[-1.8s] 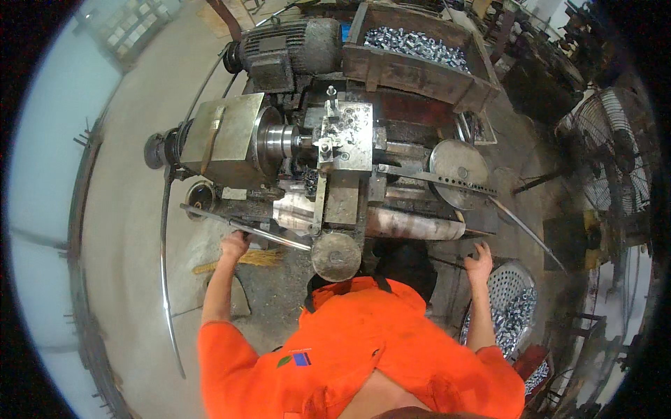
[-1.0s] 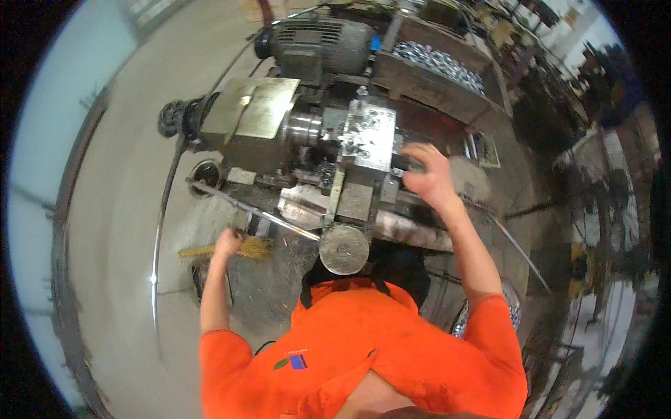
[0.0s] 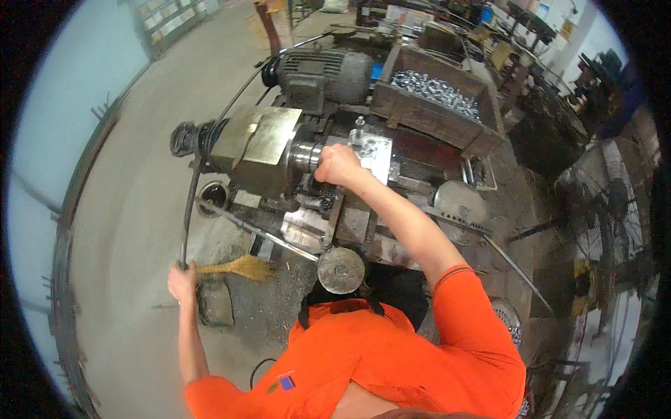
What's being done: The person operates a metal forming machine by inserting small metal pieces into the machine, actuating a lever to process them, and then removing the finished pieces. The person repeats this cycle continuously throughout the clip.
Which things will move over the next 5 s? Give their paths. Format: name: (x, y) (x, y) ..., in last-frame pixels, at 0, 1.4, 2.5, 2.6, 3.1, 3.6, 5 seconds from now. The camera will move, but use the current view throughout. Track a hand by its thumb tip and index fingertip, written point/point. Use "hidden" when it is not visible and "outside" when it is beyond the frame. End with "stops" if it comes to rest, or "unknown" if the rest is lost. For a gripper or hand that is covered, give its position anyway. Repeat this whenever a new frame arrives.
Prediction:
long curved clamping lever: (189, 215) hidden (192, 208) (195, 209) (198, 223) (197, 230) (164, 234)
small shiny metal piece: hidden (513, 326) (514, 300) (513, 285) (342, 156) (328, 154) (329, 161)
left hand: (191, 263)/(182, 269) (195, 237)/(190, 244) (197, 249)/(194, 253) (199, 249)/(197, 253) (205, 273)/(192, 265) (200, 284)/(192, 284) (245, 245)/(241, 241)
right hand: (324, 171)/(328, 165) (512, 330)/(515, 332) (518, 303)/(514, 304) (516, 291)/(511, 291) (349, 171)/(345, 165) (327, 160)/(330, 157) (486, 242)/(490, 228)

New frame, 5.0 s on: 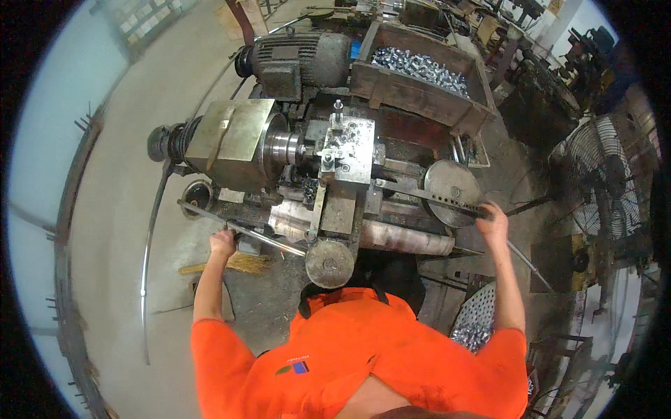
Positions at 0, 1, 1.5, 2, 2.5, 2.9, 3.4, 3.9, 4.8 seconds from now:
long curved clamping lever: (149, 239) (149, 239) (149, 239) (149, 239) (149, 239) (159, 234) (149, 251) (179, 222) (172, 190)
steel feed lever: (526, 262) (464, 273) (492, 258) (519, 250) stops
left hand: (234, 242)/(230, 239) (250, 287)/(247, 283) (241, 294)/(239, 292) (247, 240)/(237, 243) (249, 248)/(238, 247) (168, 245)/(161, 239) (152, 265)/(148, 270) (192, 274)/(182, 277) (188, 243)/(188, 249)
right hand: (480, 221)/(483, 206) (458, 310)/(461, 308) (496, 283)/(506, 274) (483, 261)/(496, 247) (476, 218)/(478, 204) (323, 158)/(320, 146) (307, 163)/(309, 156) (317, 157)/(320, 150) (475, 302)/(482, 298)

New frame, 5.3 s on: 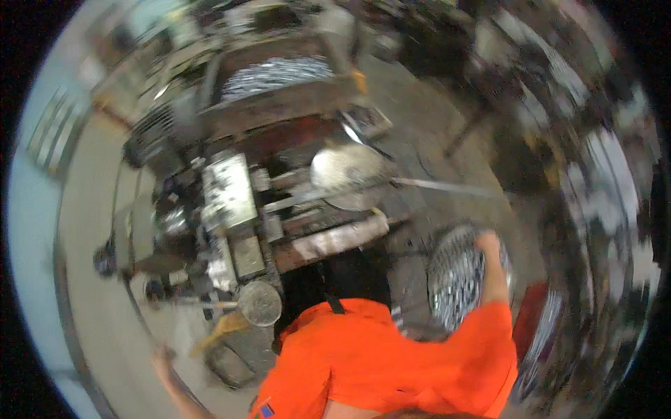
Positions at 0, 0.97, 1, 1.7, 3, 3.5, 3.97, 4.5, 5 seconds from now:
long curved clamping lever: (138, 314) (155, 369) (155, 369) (138, 337) (144, 349) stops
steel feed lever: (446, 186) (446, 186) (446, 186) (446, 186) (446, 186) (457, 185) (424, 226) (403, 240) (447, 190)
steel cross-slide lever with round hub: (204, 304) (204, 304) (204, 304) (204, 304) (204, 304) (204, 304) (189, 309) stops
small shiny metal piece: hidden (268, 246) (266, 247) hidden (202, 214) stops
left hand: (163, 342)/(168, 345) (228, 259)/(255, 265) (228, 262)/(254, 267) (155, 338)/(151, 332) (206, 318)/(200, 318) (192, 315)/(187, 314) (168, 298)/(180, 304) stops
right hand: (475, 241)/(482, 237) (274, 279)/(250, 277) (271, 282)/(248, 279) (207, 222)/(207, 214) (282, 187)/(277, 184) (448, 191)/(451, 178) (441, 252)/(448, 245) (420, 274)/(423, 270) (456, 199)/(463, 178)

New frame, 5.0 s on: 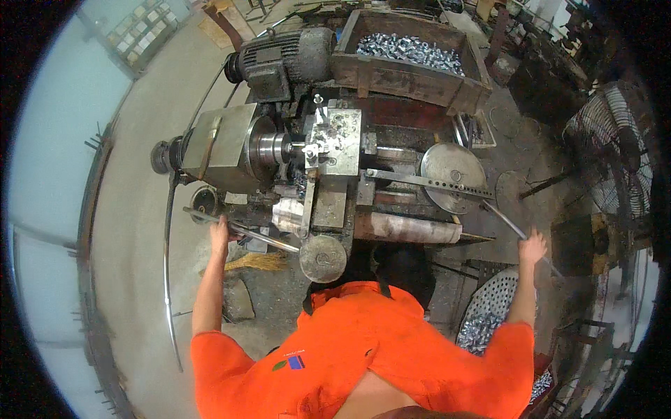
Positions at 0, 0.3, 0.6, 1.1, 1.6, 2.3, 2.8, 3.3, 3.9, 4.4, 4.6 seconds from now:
long curved clamping lever: (167, 249) (167, 249) (167, 249) (167, 249) (167, 249) (180, 213) (171, 217) (179, 217) (182, 221) (175, 273) (175, 273)
small shiny metal piece: (298, 148) (298, 148) (298, 148) (298, 148) (329, 114) (380, 66) hidden hidden hidden hidden hidden
small shiny metal piece: hidden hidden hidden hidden hidden hidden hidden hidden hidden (344, 216) (331, 221)
left hand: (223, 210)/(231, 221) (230, 233)/(229, 235) (257, 238)/(250, 244) (258, 244)/(251, 244) (161, 261)/(159, 263) (197, 257)/(195, 259) (185, 253)/(186, 252) (189, 250)/(191, 250) (193, 259)/(182, 252) (333, 210)/(346, 227) (333, 220)/(334, 232)
right hand: (522, 246)/(536, 230) (487, 241)/(508, 222) (454, 269)/(459, 257) (461, 213)/(461, 197) (294, 166)/(295, 156) (376, 91)/(380, 81) (415, 259)/(415, 241) (500, 300)/(506, 301) (509, 292)/(514, 294) (367, 245)/(352, 227) (352, 250)/(336, 231)

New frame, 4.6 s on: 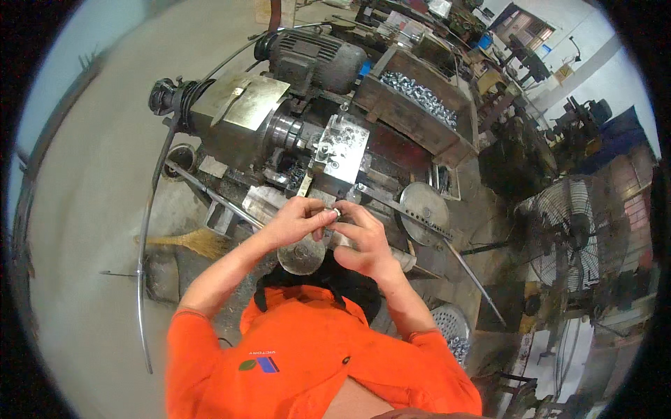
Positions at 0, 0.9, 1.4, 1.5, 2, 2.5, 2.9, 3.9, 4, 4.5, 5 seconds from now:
long curved clamping lever: (147, 215) (152, 191) (125, 176) (127, 172) (134, 188) stops
steel feed lever: (476, 282) (476, 282) (476, 282) (476, 282) (476, 282) (460, 282) (420, 291) (471, 277) stops
small shiny metal piece: (333, 213) (300, 137) (311, 139) stops
left hand: (333, 213)/(325, 226) (153, 245)/(142, 239) (105, 216)/(104, 210) (117, 205)/(113, 198) (203, 219)/(200, 212) (179, 180)/(178, 185) (196, 175)/(194, 178) (189, 180)/(190, 188) (187, 194)/(185, 199) (224, 223)/(215, 222) (197, 222)/(192, 215)
right hand: (342, 245)/(334, 224) (304, 141)/(307, 141) (313, 136)/(315, 136) (328, 143)/(328, 138) (444, 242)/(445, 237) (463, 298)/(469, 296) (411, 324)/(412, 326) (456, 280)/(475, 267) (441, 282)/(461, 268) (413, 290)/(418, 282) (384, 185)/(383, 168)

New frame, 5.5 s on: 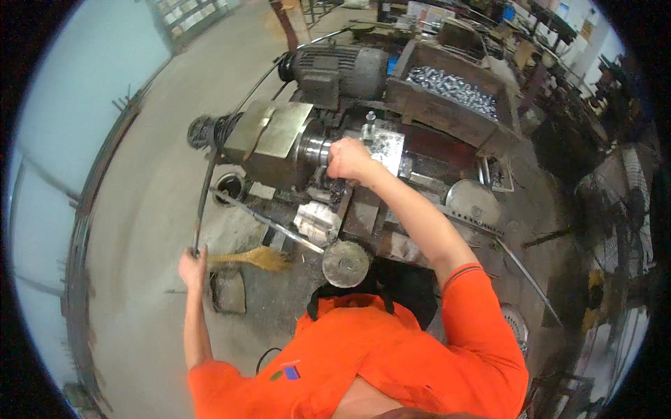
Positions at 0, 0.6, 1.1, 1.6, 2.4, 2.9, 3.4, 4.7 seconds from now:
long curved clamping lever: (202, 204) (210, 188) (206, 190) (204, 194) (198, 244) stops
small shiny metal piece: hidden hidden hidden hidden (445, 247) (375, 215) hidden (342, 156)
left hand: (204, 247)/(192, 252) (215, 228)/(211, 225) (211, 225)/(209, 228) (208, 228)/(205, 229) (318, 204)/(322, 203) (371, 223)/(366, 229) (189, 255)/(185, 241) (270, 244)/(266, 233)
right hand: (337, 168)/(339, 162) (422, 117)/(421, 91) (482, 322)/(491, 319) (504, 336)/(509, 337) (458, 266)/(449, 253) (377, 252)/(369, 239) (347, 162)/(347, 158) (475, 234)/(474, 227)

